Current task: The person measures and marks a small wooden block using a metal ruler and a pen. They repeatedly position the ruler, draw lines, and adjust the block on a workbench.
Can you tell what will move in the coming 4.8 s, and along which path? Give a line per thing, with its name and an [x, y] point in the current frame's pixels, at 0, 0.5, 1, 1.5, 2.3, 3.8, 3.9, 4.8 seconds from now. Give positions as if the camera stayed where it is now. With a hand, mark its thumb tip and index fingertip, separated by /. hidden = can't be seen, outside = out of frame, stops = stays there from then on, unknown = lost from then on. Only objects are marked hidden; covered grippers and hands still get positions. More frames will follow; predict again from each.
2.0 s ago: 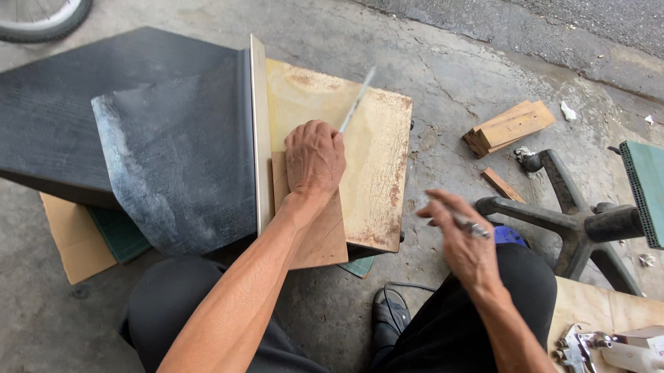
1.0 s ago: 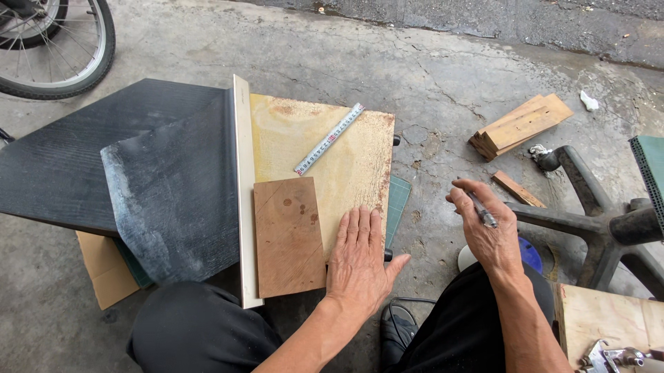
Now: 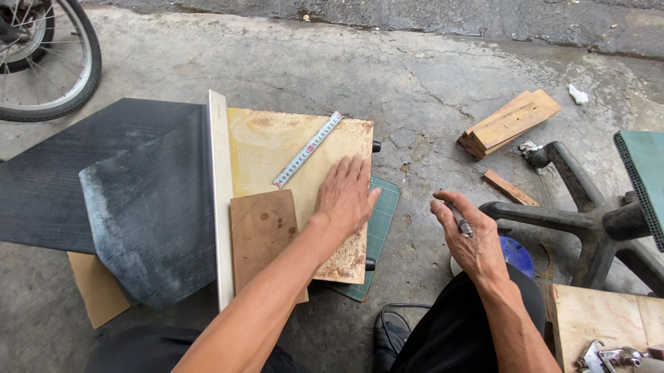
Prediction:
clear pen: [459, 219] [447, 221] [446, 221] [444, 223] [439, 225] [433, 228] stops
left hand: [382, 189]/[366, 164] [386, 283]/[367, 239] [389, 265]/[372, 224] [395, 266]/[376, 224] [394, 339]/[366, 283] [375, 341]/[358, 319] [372, 337]/[350, 317] [388, 333]/[363, 313]
right hand: [432, 204]/[432, 193] [425, 209]/[423, 203] [424, 210]/[423, 205] [423, 213]/[422, 205] [419, 215]/[418, 208] [412, 222]/[412, 213] stops

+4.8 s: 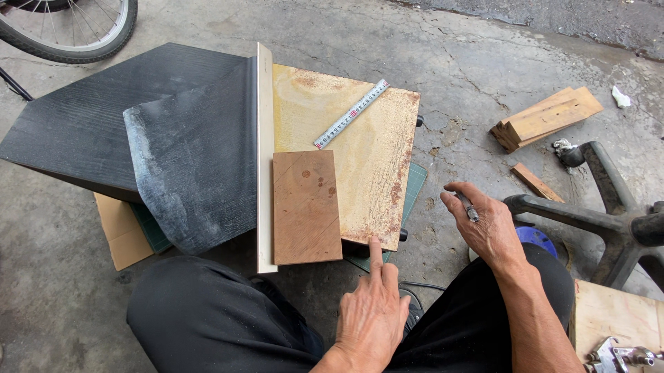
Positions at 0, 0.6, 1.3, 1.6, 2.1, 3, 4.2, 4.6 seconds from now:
left hand: [409, 301]/[388, 278] [423, 289]/[402, 264] [424, 292]/[400, 266] [426, 299]/[402, 272] [427, 282]/[402, 255] [399, 289]/[374, 262] [407, 300]/[384, 273] [404, 296]/[380, 269]

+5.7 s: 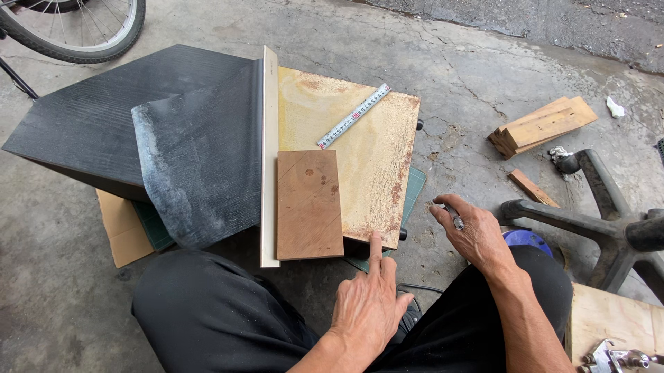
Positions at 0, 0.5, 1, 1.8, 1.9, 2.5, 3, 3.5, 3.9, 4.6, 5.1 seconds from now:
short metal ruler strip: [354, 116] [354, 116] [354, 116] [354, 116] [354, 116] [354, 116] [354, 116] [357, 117] [337, 107] [325, 110] [325, 110]
clear pen: [454, 217] [455, 217] [454, 216] [451, 216] [449, 216] [441, 214] [436, 209] [507, 193] [503, 208] [506, 210] [512, 211]
left hand: [411, 297]/[383, 270] [419, 303]/[392, 276] [418, 267]/[385, 242] [428, 225]/[395, 210] [426, 216]/[393, 201] [423, 159]/[401, 144] [398, 141]/[398, 132] [350, 128]/[349, 121] [340, 122]/[326, 114] [424, 143]/[400, 106] [439, 184]/[424, 138]
right hand: [433, 210]/[434, 204] [434, 210]/[434, 206] [434, 210]/[435, 203] [433, 209]/[433, 201] [433, 208]/[432, 198] [424, 206]/[424, 198] [424, 202]/[421, 191] [486, 174]/[479, 165] [481, 185]/[479, 175] [485, 196]/[489, 180] [491, 199]/[495, 183]

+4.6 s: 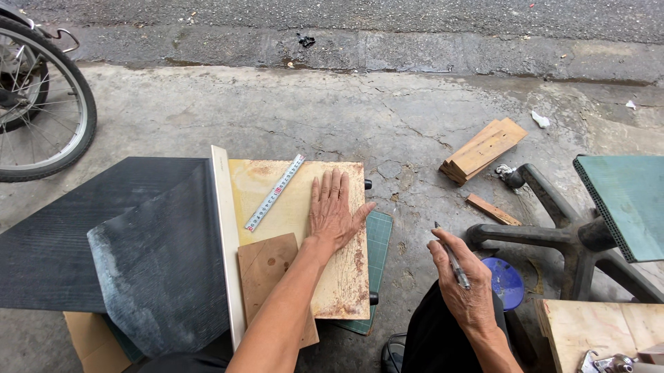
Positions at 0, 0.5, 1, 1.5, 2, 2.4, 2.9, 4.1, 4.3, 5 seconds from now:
clear pen: [453, 260] [459, 260] [472, 266] [661, 212] outside outside outside hidden hidden hidden
small white glue bottle: hidden hidden outside outside outside outside outside [396, 205] [395, 202] [393, 200]
left hand: [372, 205]/[344, 173] [393, 241]/[371, 200] [405, 262]/[383, 221] [388, 220]/[367, 186] [388, 220]/[365, 186] [388, 223]/[364, 189] [391, 244]/[366, 209] [397, 321]/[371, 274] [398, 324]/[372, 276] [398, 327]/[372, 276]
right hand: [433, 249]/[433, 234] [439, 251]/[440, 234] [454, 254]/[455, 237] [650, 233]/[655, 243] outside outside [648, 359]/outside [388, 220]/[399, 200] [387, 216]/[398, 196] [387, 213]/[396, 191]

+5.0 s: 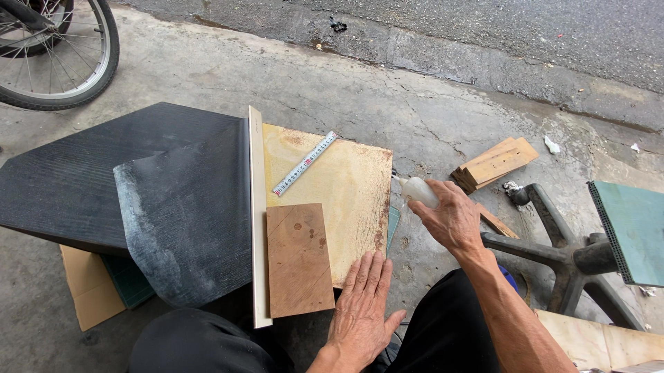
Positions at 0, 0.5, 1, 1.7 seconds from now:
small white glue bottle: [419, 192] [428, 194] [386, 229] hidden
left hand: [405, 313]/[390, 260] [404, 282]/[392, 255] [395, 199]/[398, 193] [415, 219]/[410, 211]
right hand: [412, 203]/[421, 184] [417, 204]/[428, 190] [376, 245]/[384, 213] [419, 216]/[408, 204]

